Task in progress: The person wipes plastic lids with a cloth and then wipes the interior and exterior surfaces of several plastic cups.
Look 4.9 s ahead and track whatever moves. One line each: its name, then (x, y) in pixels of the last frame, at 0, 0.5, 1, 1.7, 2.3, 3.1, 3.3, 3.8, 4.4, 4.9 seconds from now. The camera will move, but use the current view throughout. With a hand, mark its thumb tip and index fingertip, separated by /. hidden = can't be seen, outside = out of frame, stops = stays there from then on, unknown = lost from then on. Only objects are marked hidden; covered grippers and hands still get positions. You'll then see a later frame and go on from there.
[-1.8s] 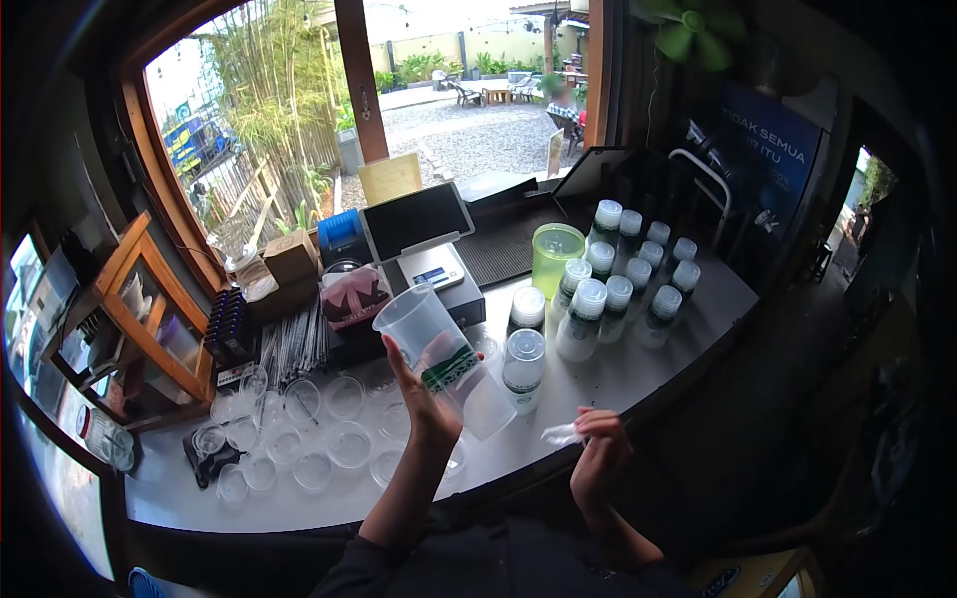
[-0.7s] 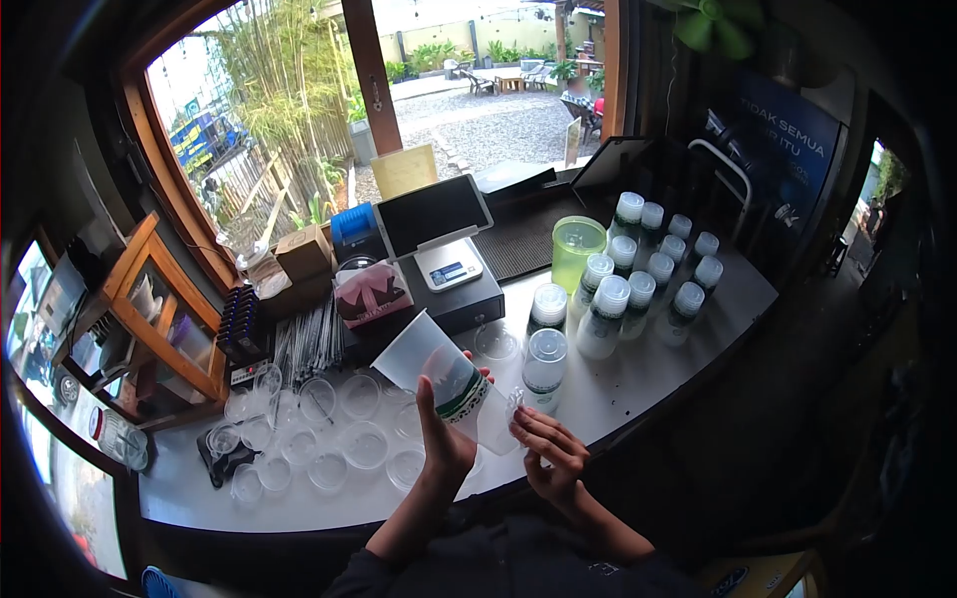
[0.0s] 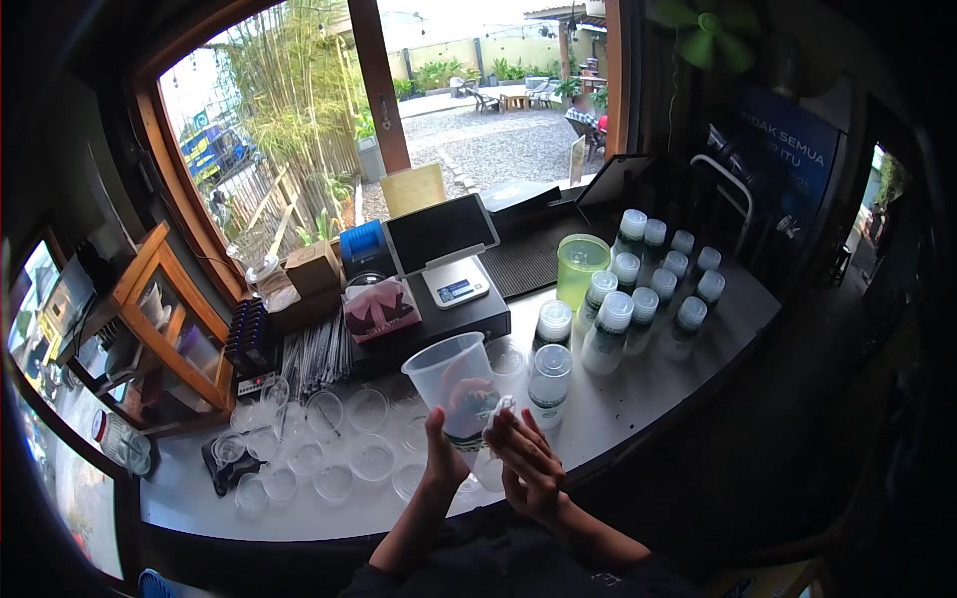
tall clear plastic cup with green print: (465, 407) (526, 403) (513, 412) (513, 406) (475, 394) (499, 467) (502, 474) (532, 446) (521, 437) (490, 443)
crumpled white tissue: (499, 416) (565, 401) (566, 399) (569, 395) (519, 419) (532, 434) (535, 421) (551, 402) (567, 382) (554, 404)
left hand: (425, 408)/(470, 376) (506, 416)/(487, 360) (541, 451)/(508, 375) (525, 454)/(521, 364) (515, 444)/(456, 352) (512, 469)/(507, 403) (487, 452)/(531, 425) (553, 470)/(552, 403) (529, 433)/(529, 401) (460, 405)/(547, 430)
right hand: (504, 453)/(489, 433) (513, 427)/(558, 367) (555, 422)/(546, 384) (580, 387)/(561, 343) (513, 433)/(521, 400) (531, 436)/(532, 438) (544, 419)/(541, 436) (554, 414)/(557, 424) (567, 375)/(566, 390) (582, 383)/(558, 406)

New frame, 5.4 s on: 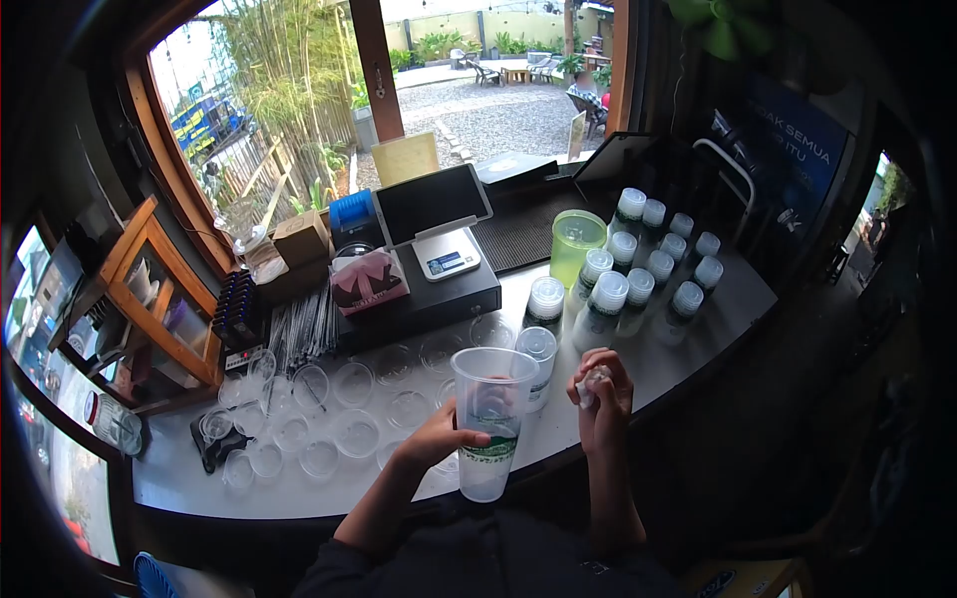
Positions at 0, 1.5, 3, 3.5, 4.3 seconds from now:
tall clear plastic cup with green print: (489, 423) (587, 349) (573, 357) stops
crumpled white tissue: (592, 383) (612, 351) (323, 330) (348, 305) (350, 307)
left hand: (482, 439)/(502, 382) (545, 389)/(514, 351) (250, 381)/(259, 371) (285, 369)/(293, 359) (201, 451)/(191, 435)
right hand: (591, 379)/(590, 369) (579, 357)/(606, 321) (312, 337)/(306, 330) (346, 316)/(343, 305) (213, 441)/(201, 429)

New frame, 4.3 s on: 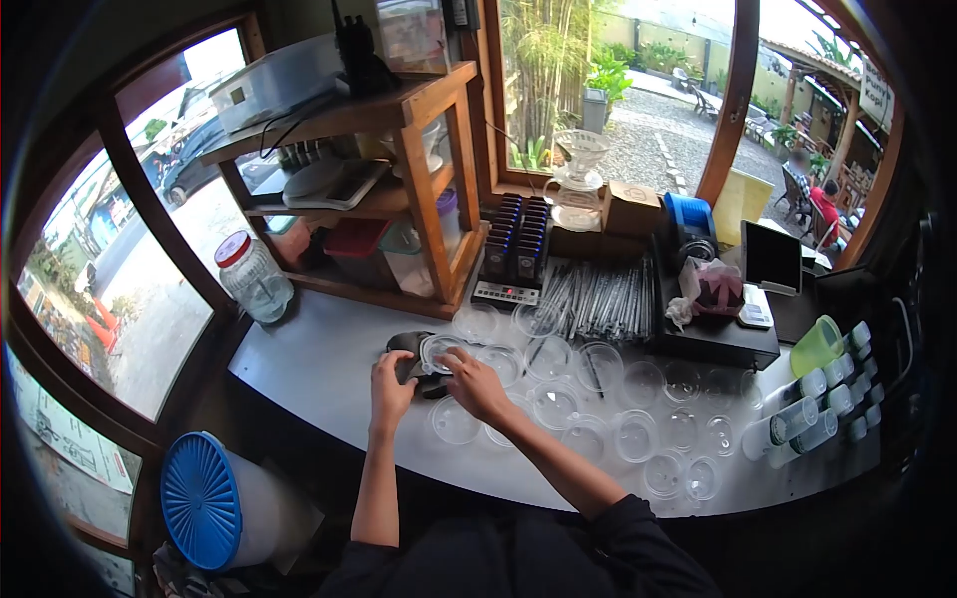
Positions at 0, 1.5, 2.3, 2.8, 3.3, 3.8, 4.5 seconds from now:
tall clear plastic cup with green print: (804, 440) (804, 440) (804, 440) (815, 428) (822, 442) (834, 435) (826, 482)
dark grey cloth: (416, 366) (736, 398) (828, 463) (814, 453) (836, 502) (830, 457) (874, 458)
left hand: (414, 380)/(410, 356) (732, 432)/(752, 409) (821, 430)/(821, 402) (817, 422)/(819, 397) (852, 417)/(847, 437) (856, 423)/(854, 421) (858, 477)/(853, 446)
right hand: (451, 380)/(440, 360) (775, 412)/(753, 391) (845, 452)/(857, 424) (829, 440)/(844, 414) (840, 511)/(853, 491) (826, 493)/(831, 482) (891, 451)/(898, 434)

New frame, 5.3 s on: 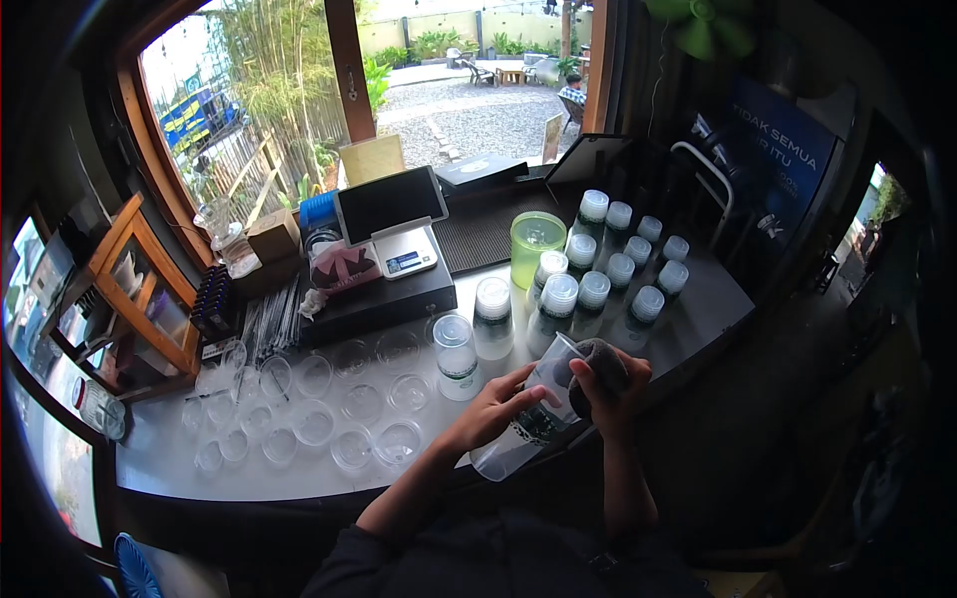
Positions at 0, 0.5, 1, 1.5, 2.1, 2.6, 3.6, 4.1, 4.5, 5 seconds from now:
tall clear plastic cup with green print: (535, 411) (536, 417) (526, 417) (550, 406) (545, 391) (546, 410) (508, 331) (528, 342) (508, 343) (537, 365)
dark grey cloth: (597, 374) (604, 365) (611, 364) (616, 348) (608, 351) (537, 422) (546, 438) (605, 406) (565, 412) (613, 371)
left hand: (539, 387)/(554, 369) (518, 377)/(553, 379) (493, 417)/(569, 423) (563, 434)/(564, 385) (538, 432)/(552, 362) (528, 430)/(561, 376) (519, 345)/(524, 319) (561, 390)/(549, 355) (516, 382)/(532, 330) (461, 368)/(438, 348)
right hand: (569, 361)/(579, 362) (585, 341)/(588, 348) (611, 337)/(597, 345) (595, 336)/(599, 336) (603, 376)/(622, 348) (552, 433)/(533, 417) (591, 405)/(574, 397) (637, 382)/(624, 374) (567, 405)/(569, 357) (575, 392)/(591, 349)

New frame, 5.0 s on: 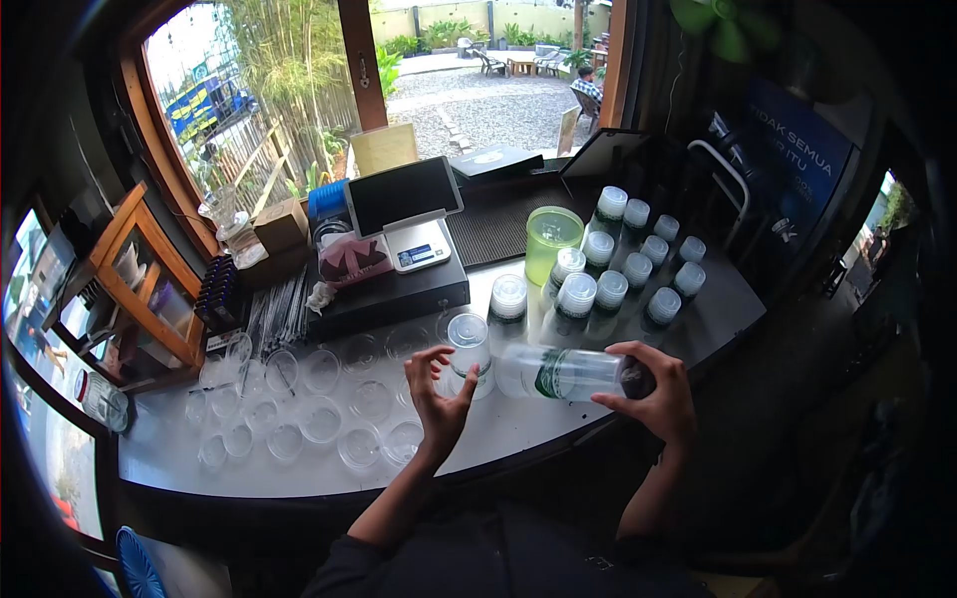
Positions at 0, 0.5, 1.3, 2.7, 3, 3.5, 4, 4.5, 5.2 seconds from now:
tall clear plastic cup with green print: (562, 375) (490, 402) (490, 393) stops
dark grey cloth: (636, 380) (563, 374) (570, 348) (633, 337) (613, 387) (684, 375) (589, 415) (615, 412) (621, 416)
short clear plastic cup with green print: (508, 296) (508, 296) (511, 294) (564, 360) (587, 402) (591, 398) (563, 417) (581, 413) (583, 431)
left hand: (476, 370)/(454, 349) (467, 357)/(443, 313) (522, 308)/(508, 266) (569, 401)/(577, 325) (589, 437)/(599, 385) (595, 423)/(610, 382) (567, 456)/(582, 404) (583, 460)/(584, 396) (589, 465)/(589, 399)
right hand: (596, 400)/(614, 356) (491, 411)/(481, 372) (553, 322)/(567, 313) (597, 387)/(638, 372) (591, 380)/(617, 382) (692, 411)/(699, 392) (602, 387)/(609, 386) (593, 397)/(612, 393) (611, 400)/(625, 395)

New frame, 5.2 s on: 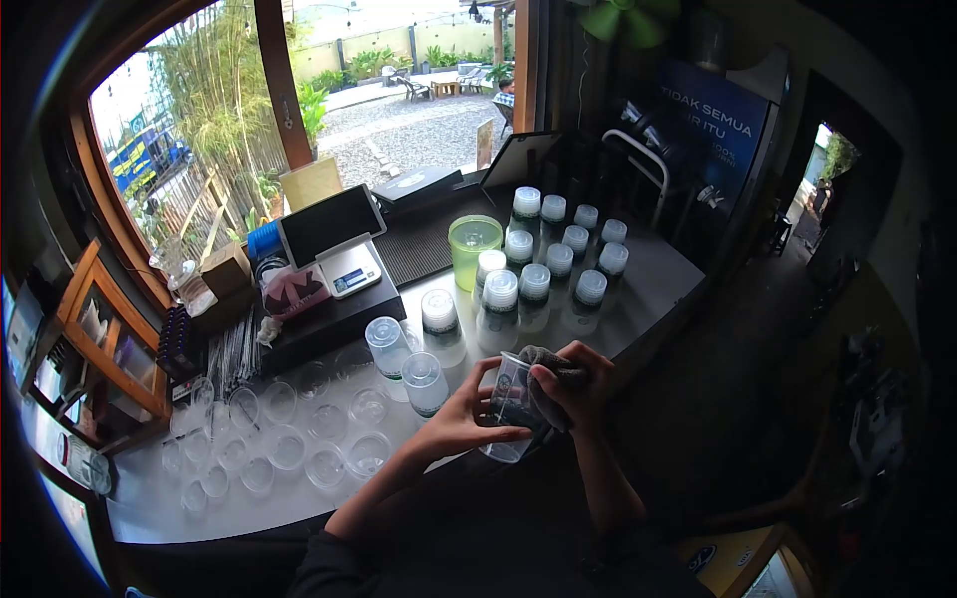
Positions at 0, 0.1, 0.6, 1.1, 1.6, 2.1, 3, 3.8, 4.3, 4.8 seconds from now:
dark grey cloth: (546, 384) (531, 394) (543, 382) (542, 354) (528, 371) (523, 358) (564, 326) (590, 319) (549, 313) (528, 299)
short clear plastic cup with green print: (516, 407) (513, 406) (516, 414) (495, 386) (503, 366) (491, 322) (531, 370) (529, 368) (481, 356) (486, 338)
left hand: (525, 436)/(518, 378) (533, 441)/(517, 367) (516, 412)/(509, 372) (471, 352)/(505, 345) (468, 344)/(486, 333) (458, 334)/(491, 304) (513, 374)/(550, 368) (535, 404)/(544, 388) (485, 380)/(488, 382) (456, 325)/(449, 273)
right hand: (531, 370)/(547, 365) (511, 387)/(532, 374) (547, 358)/(549, 364) (563, 329)/(543, 325) (549, 382)/(544, 338) (513, 358)/(524, 355) (576, 320)/(570, 309) (602, 317)/(598, 305) (559, 307)/(549, 301) (538, 299)/(525, 292)

